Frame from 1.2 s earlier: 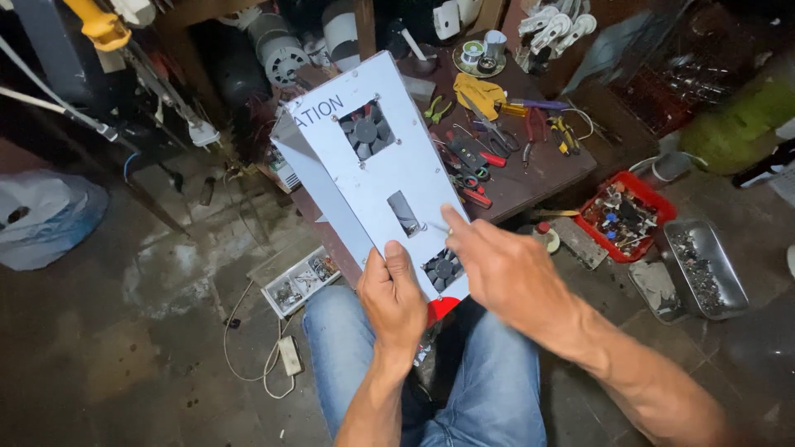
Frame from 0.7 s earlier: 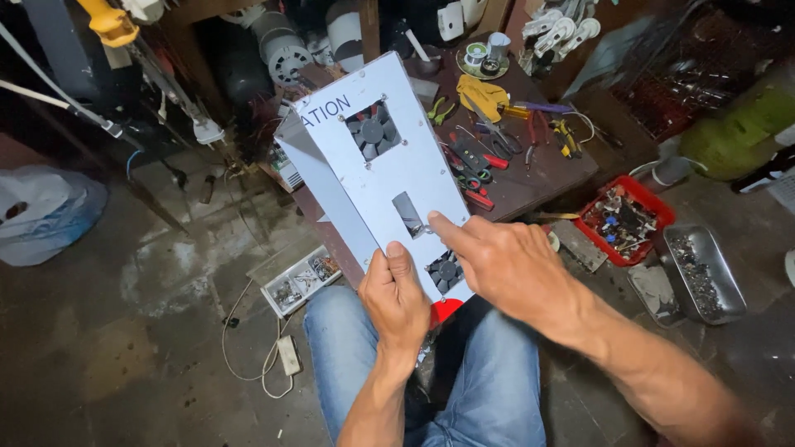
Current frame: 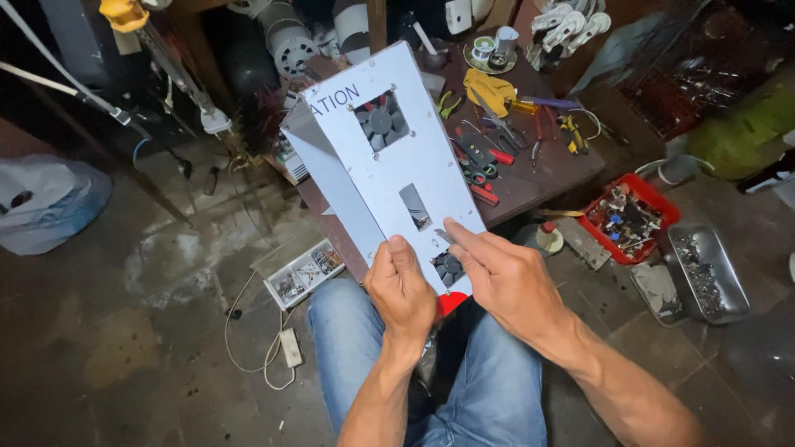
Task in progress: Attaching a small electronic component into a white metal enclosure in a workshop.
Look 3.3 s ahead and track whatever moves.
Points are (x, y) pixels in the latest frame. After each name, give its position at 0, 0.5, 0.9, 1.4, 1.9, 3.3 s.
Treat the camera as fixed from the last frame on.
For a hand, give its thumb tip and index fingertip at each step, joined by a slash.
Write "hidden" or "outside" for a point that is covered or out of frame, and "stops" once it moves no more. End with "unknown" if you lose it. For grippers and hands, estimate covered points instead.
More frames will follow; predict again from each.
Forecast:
white enclosure with two fans: (390, 178) (394, 182) (396, 187) (416, 207) (410, 194) (407, 189)
yellow utility knife: (452, 242) (467, 259) (488, 302) (501, 327) (478, 324) (469, 310)
left hand: (390, 243)/(414, 275) (389, 249)/(414, 279) (399, 257)/(406, 290) (418, 278)/(435, 307) (407, 266)/(428, 294) (411, 265)/(423, 291)
right hand: (459, 248)/(439, 229) (440, 251)/(446, 239) (462, 305)/(464, 306) (472, 268)/(468, 303) (461, 263)/(464, 298) (445, 276)/(469, 299)

